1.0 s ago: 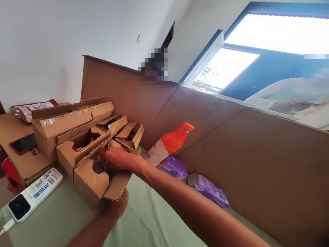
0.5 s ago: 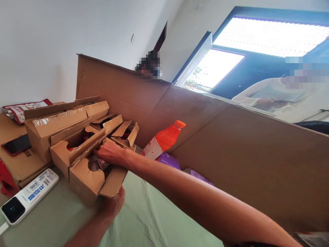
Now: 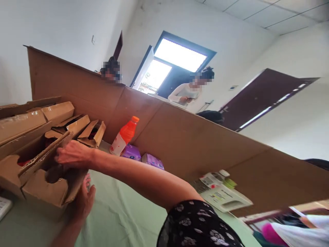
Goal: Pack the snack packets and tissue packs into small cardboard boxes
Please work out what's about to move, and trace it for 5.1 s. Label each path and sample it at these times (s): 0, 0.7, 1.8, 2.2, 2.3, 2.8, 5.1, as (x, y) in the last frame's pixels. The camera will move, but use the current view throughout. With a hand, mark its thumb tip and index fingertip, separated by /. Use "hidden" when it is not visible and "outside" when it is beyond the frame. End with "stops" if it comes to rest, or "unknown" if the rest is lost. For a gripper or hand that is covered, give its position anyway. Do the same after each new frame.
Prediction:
white and red snack pouch: (56, 172) (145, 162) (153, 168) stops
flat red snack packet: hidden hidden hidden (90, 135) (92, 132) (134, 131) (145, 157)
left hand: (91, 181)/(86, 171) (91, 183)/(87, 170) (90, 189)/(85, 174) (89, 189)/(85, 174) (89, 189)/(85, 174) (91, 184)/(85, 170) unknown
right hand: (60, 158)/(61, 162) (159, 159)/(156, 159) (96, 139)/(95, 138) (90, 136)/(91, 131) (92, 130)/(93, 128) (148, 129)/(141, 127) unknown

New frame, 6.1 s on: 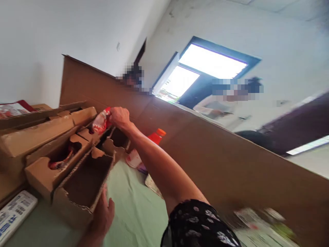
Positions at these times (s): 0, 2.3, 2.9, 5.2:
red snack packet with pale center: (102, 121) (154, 192) stops
red snack packet with pale center: (61, 161) (64, 142) (171, 174) hidden
right hand: (112, 116)/(111, 117) (81, 134)/(75, 137) (190, 172)/(181, 172) (37, 122)/(33, 127)

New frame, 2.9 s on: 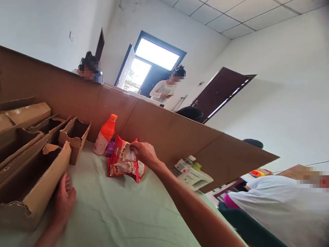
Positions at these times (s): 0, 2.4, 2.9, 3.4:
red snack packet with pale center: (123, 154) hidden (120, 160) (120, 160)
clear and red snack bag: hidden outside (0, 95) (129, 135)
right hand: (132, 148)/(128, 150) outside (56, 100)/(54, 105) (137, 136)/(132, 135)

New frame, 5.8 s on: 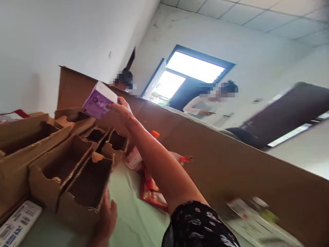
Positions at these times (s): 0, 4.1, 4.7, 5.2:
small cardboard box: (86, 189) outside outside outside
purple tissue pack: (99, 101) outside outside outside
left hand: (111, 201)/(109, 185) outside/(177, 241) outside outside

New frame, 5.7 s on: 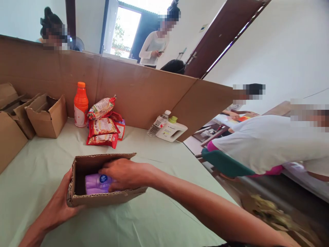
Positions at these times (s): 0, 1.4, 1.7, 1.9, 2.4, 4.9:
small cardboard box: hidden (117, 172) (138, 170) (159, 166) (194, 151) (193, 146)
right hand: (110, 187)/(102, 173) (126, 200)/(116, 172) (137, 193)/(128, 173) (170, 177)/(164, 163) (203, 153)/(207, 152) (195, 146)/(204, 147)

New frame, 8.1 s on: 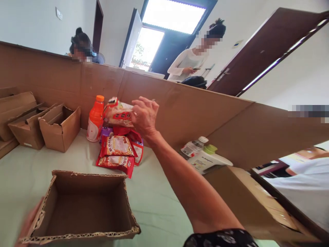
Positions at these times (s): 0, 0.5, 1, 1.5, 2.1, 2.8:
small cardboard box: hidden (85, 206) (94, 210) (88, 227) (98, 233) (100, 222)
clear and red snack bag: (121, 114) (156, 205) (128, 206) (87, 206) (91, 219) (99, 211)
right hand: (130, 113)/(128, 115) (164, 197)/(164, 199) unknown

